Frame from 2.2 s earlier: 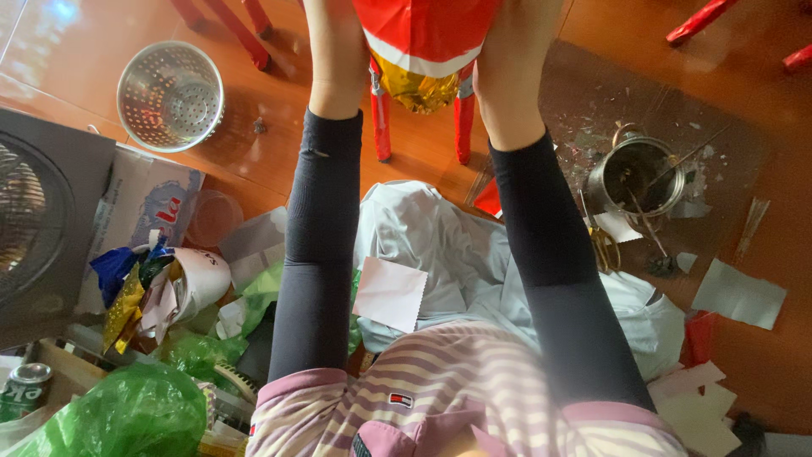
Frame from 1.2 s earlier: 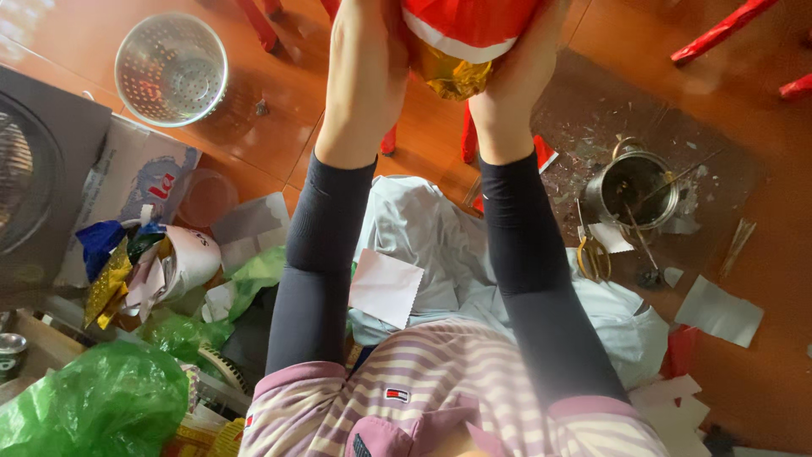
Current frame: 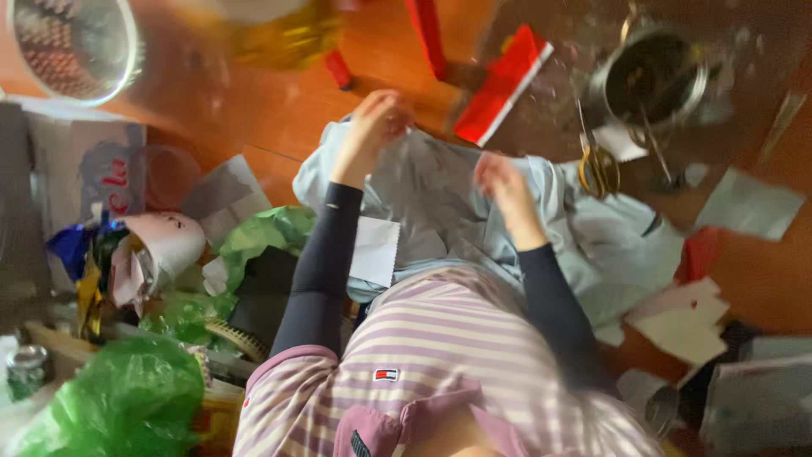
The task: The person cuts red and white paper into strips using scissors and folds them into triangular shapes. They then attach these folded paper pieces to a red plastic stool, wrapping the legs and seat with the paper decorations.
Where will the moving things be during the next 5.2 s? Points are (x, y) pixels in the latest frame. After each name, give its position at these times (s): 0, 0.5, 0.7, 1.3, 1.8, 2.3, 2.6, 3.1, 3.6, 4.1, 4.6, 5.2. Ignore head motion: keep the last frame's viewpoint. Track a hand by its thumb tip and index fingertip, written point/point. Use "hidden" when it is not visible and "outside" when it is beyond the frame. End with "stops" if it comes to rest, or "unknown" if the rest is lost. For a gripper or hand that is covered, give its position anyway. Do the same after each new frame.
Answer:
red paper strip: (504, 86) (501, 97) (506, 97) (583, 61) (486, 129) (475, 129) (485, 120) (489, 125) (488, 125) (495, 135) (500, 151) (510, 161)
gold-handled scissors: (595, 159) (595, 159) (595, 159) (595, 159) (586, 170) (569, 183) (513, 250) (506, 239) (504, 235) (503, 233) (503, 234) (510, 231)
thin glue stick: (655, 143) (655, 143) (669, 148) (638, 139) (631, 150) stops
left hand: (389, 101)/(396, 95) (482, 158)/(486, 127) (473, 150)/(480, 138) (520, 96)/(533, 80) (479, 178)/(476, 162) (464, 165)/(436, 130) (472, 156)/(477, 146) (488, 171)/(488, 145) (487, 171)/(488, 143) (491, 180)/(492, 152) (490, 182)/(492, 153) (494, 197)/(502, 170)
right hand: (487, 170)/(481, 159) (563, 204)/(565, 194) (631, 172)/(644, 157) (624, 174)/(624, 164) (593, 183)/(600, 167) (569, 204)/(590, 170) (504, 247)/(500, 245) (488, 248)/(496, 221) (487, 243)/(491, 225) (488, 238)/(489, 217) (490, 236)/(492, 210) (502, 228)/(496, 208)

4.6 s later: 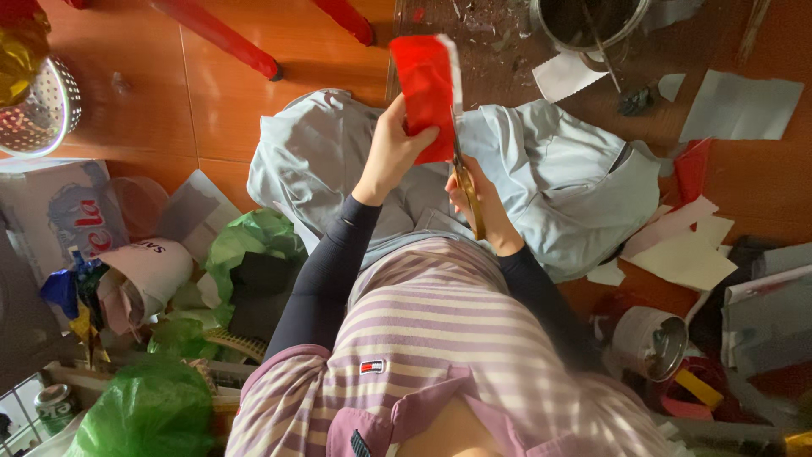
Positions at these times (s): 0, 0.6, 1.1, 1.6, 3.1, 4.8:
red paper strip: (428, 95) (440, 104) (444, 73) (435, 102) (470, 135) (440, 79)
gold-handled scissors: (464, 182) (469, 177) (469, 179) (472, 187) (487, 180) (518, 132)
left hand: (436, 130)/(432, 96) (443, 145)/(446, 112) (413, 99)/(436, 94) (440, 106)/(435, 69) (475, 154)/(473, 118) (437, 120)/(440, 118)
right hand: (449, 187)/(450, 157) (457, 177)/(452, 154) (454, 194)/(455, 171) (455, 202)/(460, 169) (475, 172)/(472, 159) (604, 55)/(609, 57)

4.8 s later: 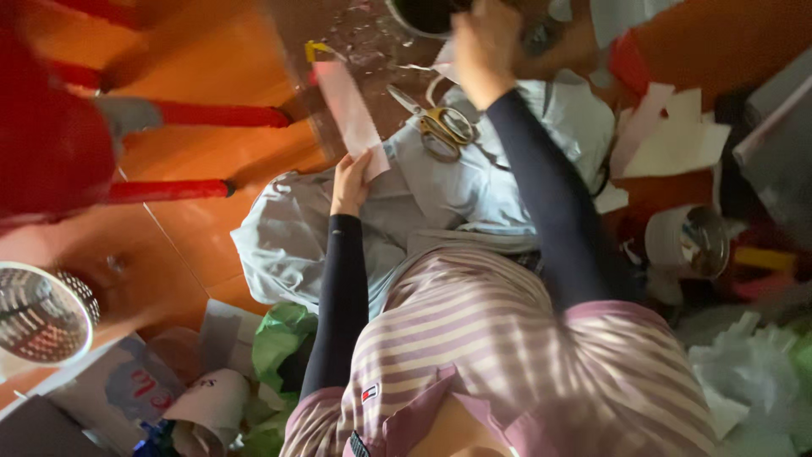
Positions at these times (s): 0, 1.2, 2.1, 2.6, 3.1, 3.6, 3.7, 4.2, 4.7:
red paper horse with gold muzzle: (57, 133) (57, 133) (57, 133) (57, 133) (57, 133) (57, 133) (57, 133) (57, 133) outside
red paper strip: (351, 117) (359, 111) (367, 112) (358, 114) (369, 129) (289, 167) (270, 178) (96, 228) outside
thin glue stick: hidden (349, 104) (336, 98) (329, 95) (420, 7) (286, 105) stops
left hand: (367, 150)/(370, 147) (369, 147)/(376, 134) (366, 144)/(378, 135) (359, 145)/(372, 136) (356, 140)/(369, 136) (308, 196)/(274, 163) (274, 185)/(264, 182) (34, 327)/(9, 321) outside
right hand: (457, 23)/(462, 23) (403, 114)/(383, 98) (458, 199)/(445, 182) (389, 119)/(374, 99) (466, 47)/(451, 7) (297, 161)/(290, 160) (277, 176)/(272, 173) (198, 137)/(166, 130) outside

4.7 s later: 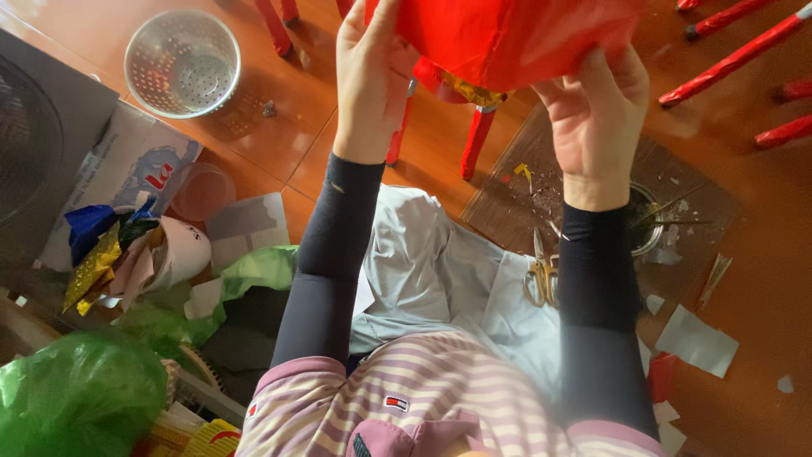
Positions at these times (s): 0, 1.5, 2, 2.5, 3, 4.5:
red paper horse with gold muzzle: (501, 38) (488, 46) (488, 45) (498, 42) (521, 32) (533, 34)
left hand: outside outside outside outside/(444, 6) (442, 12)/(481, 21) outside
right hand: (596, 46)/(591, 18) (522, 23)/(522, 9) (565, 39)/(582, 15) (537, 47)/(596, 14) (483, 62)/(594, 19) (459, 113)/(467, 89)

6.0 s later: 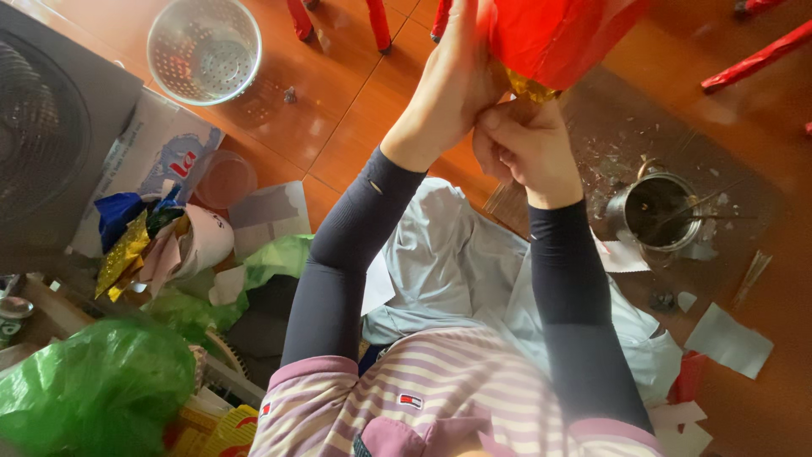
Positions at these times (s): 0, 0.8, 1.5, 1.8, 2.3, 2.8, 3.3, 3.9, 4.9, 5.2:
red paper horse with gold muzzle: (558, 41) (555, 41) (526, 40) (516, 41) (508, 39) (492, 61) (341, 40) (443, 65) (398, 44) (366, 47)
left hand: outside outside (503, 79)/(504, 8) (513, 63)/(508, 23) (478, 77)/(485, 11) (413, 1)/outside (339, 39)/(353, 29) (416, 63)/(420, 55) (470, 98)/(458, 74) (494, 72)/(491, 84)
right hand: (488, 113)/(490, 66) (484, 118)/(478, 122) (535, 90)/(538, 86) (523, 95)/(526, 92) (591, 68)/(575, 42) (552, 79)/(588, 35) (524, 276)/(523, 264) (541, 302)/(548, 294) (530, 299)/(535, 293) (531, 290)/(536, 281)

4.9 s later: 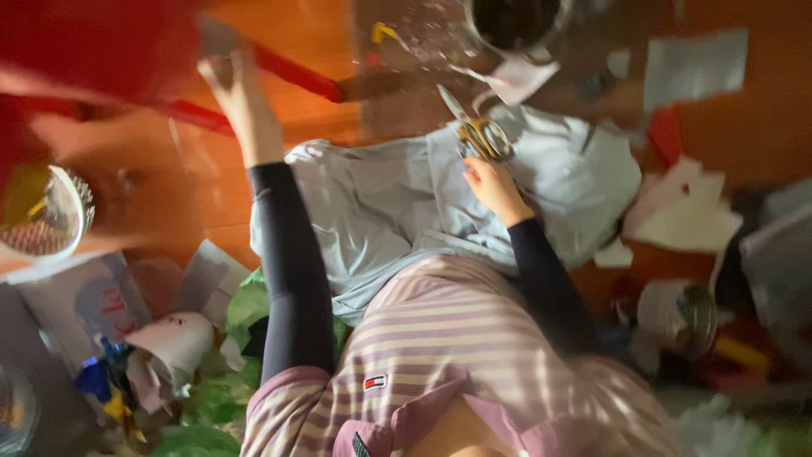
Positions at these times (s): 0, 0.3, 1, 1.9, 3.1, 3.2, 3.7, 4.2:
red paper horse with gold muzzle: (108, 53) (81, 85) outside outside outside outside outside outside
left hand: (234, 42)/(206, 25) outside/(237, 10) (351, 2)/outside outside (229, 2)/outside (234, 21)/outside (234, 88)/(258, 35) (275, 91)/(259, 64)
right hand: (465, 175)/(466, 165) (463, 165)/(462, 153) (459, 161)/(460, 153) (465, 159)/(465, 153) (440, 137)/(440, 115) (443, 127)/(446, 111) (467, 100)/(492, 63) (448, 31)/(452, 20)

